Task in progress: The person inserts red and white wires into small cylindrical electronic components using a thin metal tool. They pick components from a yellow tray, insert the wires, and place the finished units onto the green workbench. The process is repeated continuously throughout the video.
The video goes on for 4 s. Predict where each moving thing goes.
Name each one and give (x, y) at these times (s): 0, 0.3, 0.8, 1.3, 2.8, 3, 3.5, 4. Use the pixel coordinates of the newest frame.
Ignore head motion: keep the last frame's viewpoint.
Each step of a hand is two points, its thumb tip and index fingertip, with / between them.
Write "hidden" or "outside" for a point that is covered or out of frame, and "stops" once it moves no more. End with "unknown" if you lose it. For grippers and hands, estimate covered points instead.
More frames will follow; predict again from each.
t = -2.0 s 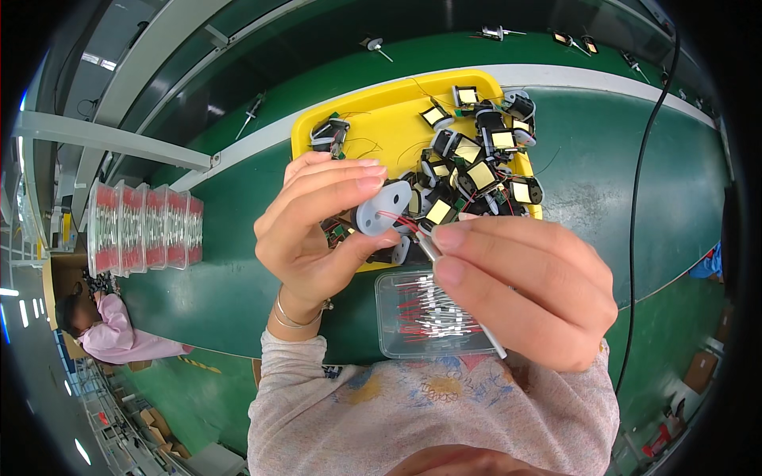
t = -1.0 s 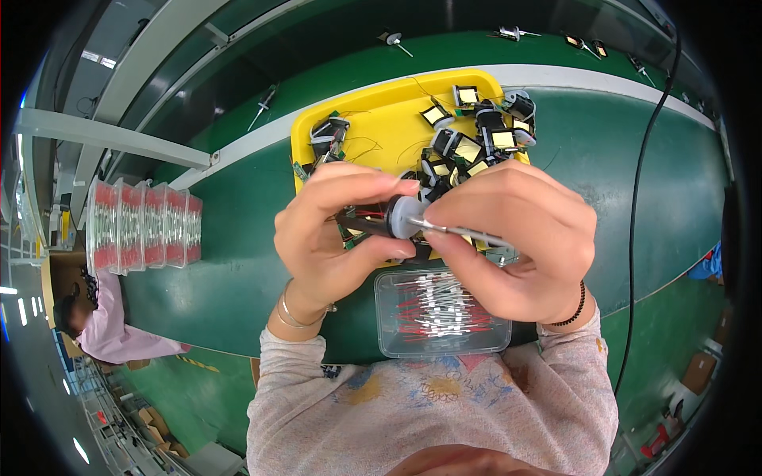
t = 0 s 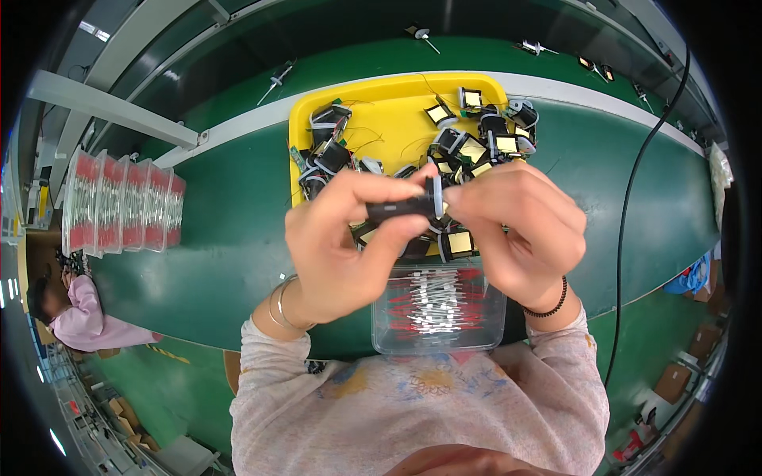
black component with gray oval cap: (411, 205) (388, 152) (376, 56) (397, 60) stops
metal probe with red wires: (474, 152) (460, 124) (415, 43) (423, 62) stops
black component with gray oval cap: (472, 150) (472, 150) (472, 150) (471, 150) (405, 232) (398, 236) hidden hidden
metal probe with red wires: hidden hidden hidden hidden (474, 249) (478, 252) (490, 165) (508, 168)
left hand: (418, 209)/(408, 186) (403, 158)/(390, 136) (384, 63)/(377, 53) (441, 139)/(468, 143) (417, 286)/(426, 235) (405, 279)/(416, 235) (400, 192)/(410, 182) (420, 200)/(434, 194)
right hand: (465, 199)/(461, 191) (448, 124)/(443, 110) (505, 108)/(508, 75) (432, 335)/(423, 325) (451, 215)/(437, 127) (445, 229)/(422, 145) (478, 158)/(456, 112) (514, 171)/(512, 119)

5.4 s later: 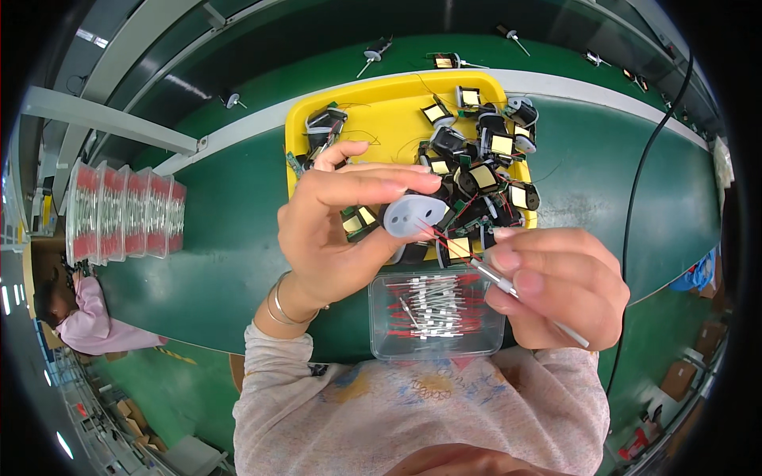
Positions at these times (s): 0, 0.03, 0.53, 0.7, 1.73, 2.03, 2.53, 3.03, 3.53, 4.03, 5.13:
black component with gray oval cap: (411, 214) (413, 214) (419, 212) (422, 212) (421, 215) (421, 216) (418, 213) (420, 214) (416, 221) (412, 249) (372, 41)
metal probe with red wires: (518, 293) (519, 294) (500, 285) (500, 286) (498, 278) (509, 272) (495, 284) (490, 277) (452, 228) hidden (406, 21)
right hand: (474, 293)/(520, 277) (473, 292)/(519, 276) (465, 275)/(506, 262) (464, 276)/(505, 263) (464, 271)/(503, 264) (471, 270)/(501, 254) (466, 277)/(493, 262) (461, 273)/(485, 253) (478, 240)/(474, 220) (472, 263)/(460, 234) (493, 217)/(499, 191)

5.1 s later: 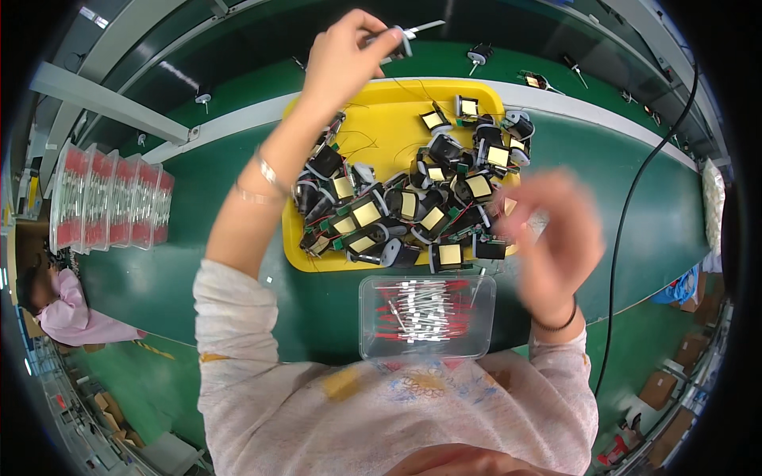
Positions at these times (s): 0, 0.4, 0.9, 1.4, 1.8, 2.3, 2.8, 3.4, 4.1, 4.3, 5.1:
black component with gray oval cap: (388, 44) (516, 62) stops
metal probe with red wires: (424, 27) (534, 65) stops
black component with gray oval cap: (435, 121) (435, 121) (426, 91) (419, 187) (397, 180) (395, 167) (422, 217) (437, 215) (449, 215) (447, 215) (436, 229)
metal probe with red wires: hidden hidden (395, 308) (512, 249) (518, 195) (502, 188) (500, 186) (497, 183) (501, 186) (500, 187) (497, 194)
left hand: (396, 39)/(380, 41) (426, 109)/(442, 100) (424, 97)/(435, 82) (418, 214)/(412, 154) (398, 201)/(407, 142) (383, 166)/(405, 135) (405, 181)/(456, 194) (400, 220)/(384, 193) (425, 252)/(408, 216) (420, 236)/(411, 216) (409, 226)/(417, 217)
right hand: (493, 226)/(502, 202) (429, 333)/(420, 323) (427, 336)/(418, 326) (517, 241)/(518, 216) (537, 176)/(526, 153) (513, 178)/(506, 153) (430, 238)/(442, 162) (436, 240)/(454, 171) (436, 241)/(450, 186) (434, 244)/(448, 189) (426, 260)/(443, 201)

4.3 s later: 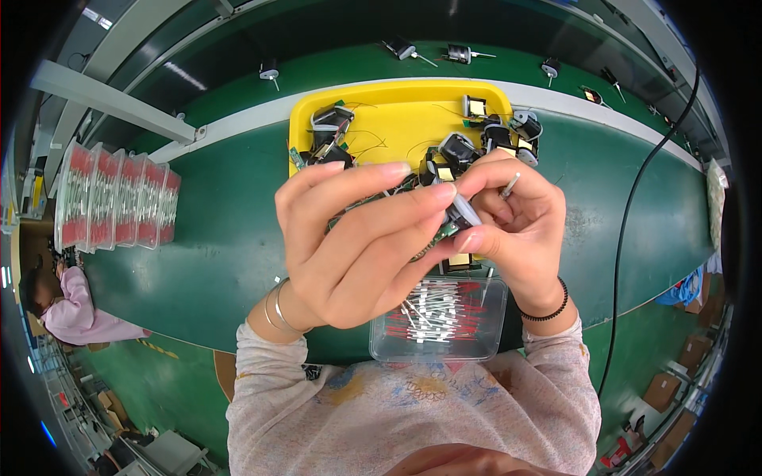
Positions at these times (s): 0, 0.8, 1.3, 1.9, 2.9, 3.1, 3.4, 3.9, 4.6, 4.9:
black component with gray oval cap: (456, 215) (445, 229) (457, 217) (410, 200) (431, 236) (452, 229) (433, 239) (438, 240) (441, 217) (435, 222)
metal probe with red wires: (508, 187) (506, 194) (517, 186) (540, 155) (505, 192) (508, 181) (508, 197) (511, 204) (571, 286) (508, 302)
left hand: (429, 236)/(421, 216) (419, 226)/(427, 217) (434, 240)/(429, 217) (427, 229)/(437, 163) (454, 273)/(460, 223) (454, 251)/(455, 212) (451, 289)/(462, 239) (462, 283)/(472, 242) (450, 230)/(444, 188) (446, 234)/(437, 194)
right hand: (443, 244)/(457, 189) (435, 260)/(453, 201) (445, 244)/(462, 190) (580, 137)/(518, 131) (513, 192)/(479, 159) (502, 175)/(496, 167) (512, 189)/(488, 189) (495, 215)/(500, 193) (521, 277)/(562, 266) (478, 297)/(507, 294)

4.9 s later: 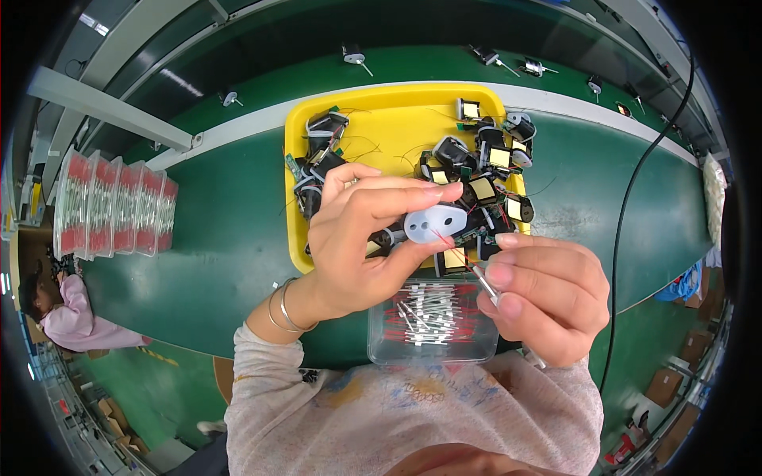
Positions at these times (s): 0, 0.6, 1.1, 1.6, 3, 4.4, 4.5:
black component with gray oval cap: (429, 225) (428, 221) (430, 217) (432, 219) (424, 238) (411, 75) (401, 65)
metal probe with red wires: (502, 302) (508, 284) (501, 270) (501, 274) (457, 237) (436, 73) (436, 61)
left hand: (441, 236)/(430, 197) (437, 228)/(423, 196) (432, 222)/(419, 194) (432, 228)/(420, 196) (428, 260)/(416, 220) (426, 93)/(415, 76) (411, 78)/(400, 65)
right hand: (473, 298)/(501, 294) (475, 278)/(502, 264) (472, 258)/(500, 257) (469, 260)/(492, 256) (460, 240)/(457, 225) (522, 116)/(526, 87) (529, 134)/(533, 104)

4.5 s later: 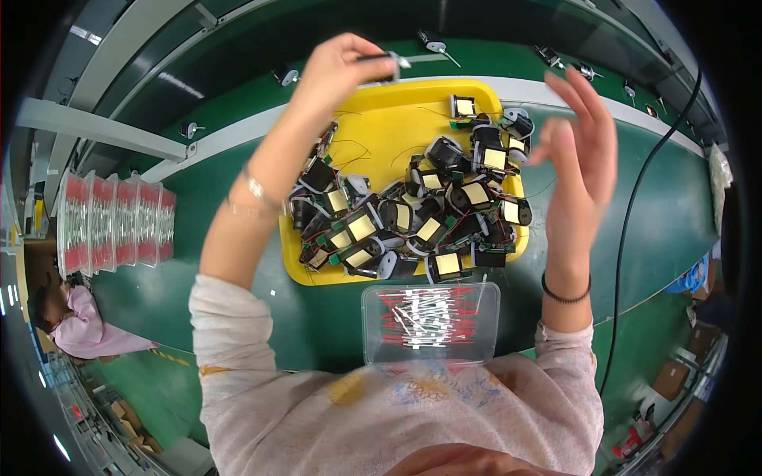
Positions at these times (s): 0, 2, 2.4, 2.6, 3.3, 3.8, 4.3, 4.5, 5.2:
metal probe with red wires: (417, 59) (397, 42) stops
black component with gray oval cap: (445, 152) (398, 246) (400, 253) (404, 246) (414, 240) (411, 241) (403, 237) (400, 237) (395, 232)
metal probe with red wires: hidden (453, 200) (466, 204) (533, 175) (533, 241) (538, 240) (502, 302) (495, 304) (475, 305)
left hand: (392, 79)/(381, 65) (400, 281)/(426, 239) (404, 300)/(428, 246) (407, 281)/(429, 228) (434, 280)/(403, 215) (428, 266)/(411, 217) (418, 259)/(396, 213) (416, 255)/(391, 214) (416, 248)/(386, 209)
right hand: (513, 136)/(517, 102) (474, 194)/(460, 177) (459, 213)/(454, 192) (522, 184)/(524, 161) (521, 246)/(550, 224) (523, 244)/(552, 225) (471, 288)/(517, 286) (467, 292)/(510, 289) (461, 292)/(494, 298)

